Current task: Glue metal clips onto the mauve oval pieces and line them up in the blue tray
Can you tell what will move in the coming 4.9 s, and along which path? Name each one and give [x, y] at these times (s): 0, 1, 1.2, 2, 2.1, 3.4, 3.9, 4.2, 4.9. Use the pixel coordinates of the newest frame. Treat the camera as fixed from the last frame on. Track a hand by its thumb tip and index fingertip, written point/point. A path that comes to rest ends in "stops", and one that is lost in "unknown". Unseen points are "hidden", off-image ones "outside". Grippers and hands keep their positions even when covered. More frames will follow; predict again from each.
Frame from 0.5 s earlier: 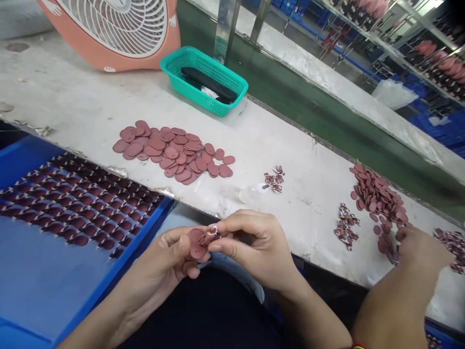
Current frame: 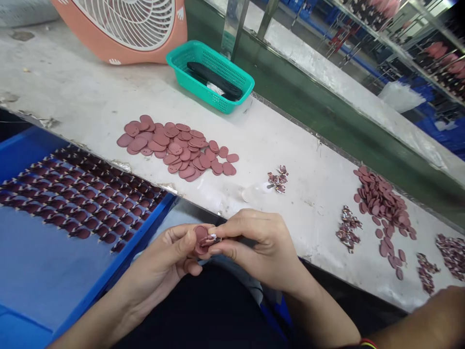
mauve oval piece: [201, 239] [195, 240] [193, 239] [192, 238] [191, 238] [96, 240] [78, 248] [81, 245] [80, 243]
small metal clip: [211, 238] [198, 251] [196, 250] [195, 248] [193, 248] [73, 240] [64, 250] [68, 248] hidden
left hand: [200, 230]/[212, 233] [196, 235]/[208, 235] [197, 236]/[207, 234] [196, 238]/[203, 236] [193, 236]/[203, 233] [86, 234]/[87, 237] [85, 238]/[80, 247] [87, 237]/[85, 244] [177, 198]/[175, 176]
right hand: [209, 249]/[208, 239] [199, 257]/[195, 252] [198, 254]/[194, 251] [194, 251]/[192, 249] [192, 252]/[191, 250] [129, 269]/[117, 261] [184, 248]/[171, 246] [195, 243]/[180, 239] [244, 196]/[257, 183]

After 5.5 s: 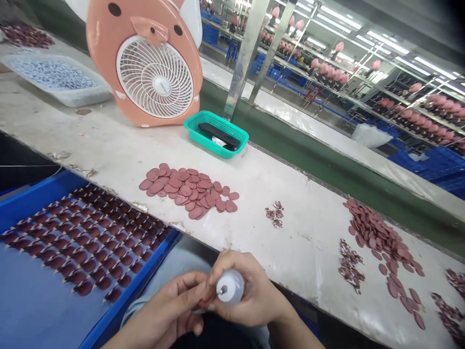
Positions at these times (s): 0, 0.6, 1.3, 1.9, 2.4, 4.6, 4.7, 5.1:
mauve oval piece: [207, 299] [192, 292] [189, 281] [190, 280] [189, 280] hidden [182, 263] [195, 279]
small metal clip: hidden hidden hidden hidden hidden [280, 221] [284, 222] [277, 243]
clear glue bottle with needle tip: [231, 286] [244, 260] [264, 308] [256, 303] [259, 303] [249, 224] stops
left hand: [208, 284]/[213, 294] [185, 294]/[201, 278] [188, 284]/[197, 264] stops
right hand: [204, 319]/[213, 286] [243, 265]/[245, 245] outside/[253, 282] [257, 333]/[247, 274] [261, 337]/[250, 275] [279, 223]/[278, 220] [283, 224]/[279, 222] [278, 246]/[272, 236]

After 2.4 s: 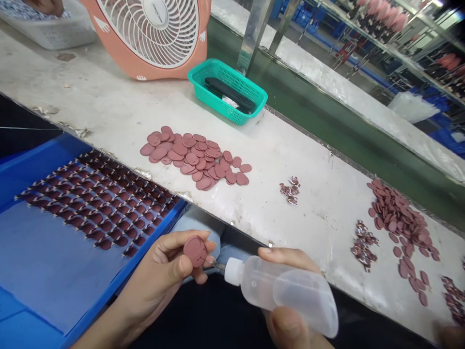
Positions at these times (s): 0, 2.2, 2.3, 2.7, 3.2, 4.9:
mauve oval piece: [195, 252] hidden [188, 233] [202, 251] [205, 259] [205, 262]
small metal clip: hidden [294, 197] [298, 198] [294, 220] [219, 256] [213, 282]
clear glue bottle with needle tip: [282, 291] [262, 199] stops
right hand: [284, 331]/[267, 255] [292, 199]/[292, 196] [297, 200]/[292, 198] [295, 223]/[288, 212] [218, 267]/[214, 252] [226, 281]/[210, 277]

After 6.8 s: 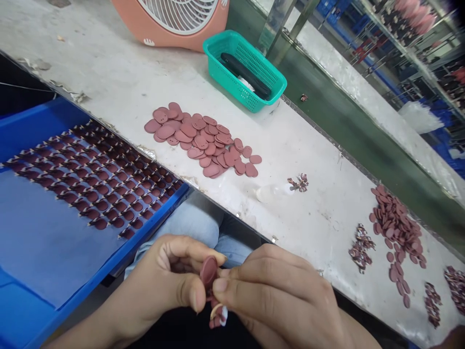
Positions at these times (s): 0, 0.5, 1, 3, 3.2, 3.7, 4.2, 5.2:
mauve oval piece: [209, 271] [206, 238] [200, 235] [81, 226] [100, 234] [104, 231] stops
small metal clip: [218, 315] [215, 247] [209, 242] [67, 230] [89, 236] [95, 234] hidden hidden
small metal clip: [304, 98] [304, 98] [304, 98] [304, 98] [310, 116] [320, 143] [324, 156] [320, 190]
clear glue bottle with needle tip: [274, 194] [274, 194] [274, 194] [274, 194] [274, 194] [274, 194] [274, 194] [264, 210]
left hand: [215, 298]/[224, 264] [212, 235]/[219, 240] [204, 234]/[209, 237] [85, 235]/[80, 233] [92, 234]/[89, 238] [102, 229]/[101, 235] [103, 222]/[96, 214] [220, 229]/[218, 212]
right hand: [229, 304]/[215, 293] [222, 250]/[211, 249] [213, 248]/[198, 242] [348, 133]/[355, 132] [344, 143]/[348, 143] [348, 152]/[353, 150] [327, 158]/[325, 164] [230, 221]/[247, 203]

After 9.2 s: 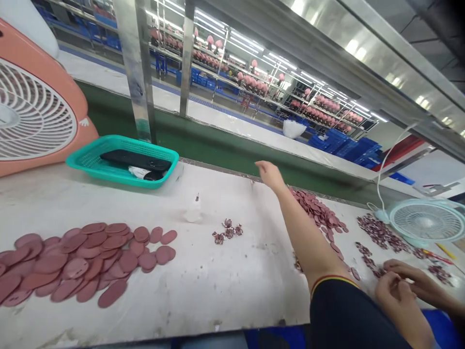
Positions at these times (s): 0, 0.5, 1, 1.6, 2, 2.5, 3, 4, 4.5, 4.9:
right hand: [247, 170]/[248, 166] [265, 162]/[267, 160] outside/[161, 334] outside outside outside outside outside unknown

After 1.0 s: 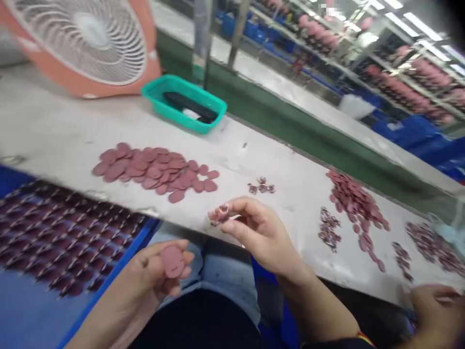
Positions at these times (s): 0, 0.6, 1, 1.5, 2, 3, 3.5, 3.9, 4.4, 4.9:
mauve oval piece: [172, 261] [160, 275] [162, 272] [161, 269] [158, 274] [158, 271] [139, 278] [135, 282] [133, 257] [73, 271]
small metal clip: hidden [127, 284] [125, 286] [124, 286] [85, 304] hidden hidden [45, 327] [8, 316] [12, 301]
left hand: [163, 250]/[179, 249] [157, 264]/[174, 274] [156, 264]/[175, 277] [157, 261]/[174, 272] [157, 273]/[174, 273] [160, 263]/[173, 280] [138, 272]/[156, 284] [126, 275]/[149, 280] [107, 274]/[132, 262] [62, 283]/[64, 284]
right hand: [223, 222]/[221, 213] [174, 280]/[167, 270] [176, 277]/[166, 273] [174, 278]/[163, 275] [174, 288]/[160, 286] [173, 283]/[156, 286] [149, 290]/[133, 291] [129, 318]/[124, 280] [141, 274]/[131, 265] [99, 318]/[90, 305]

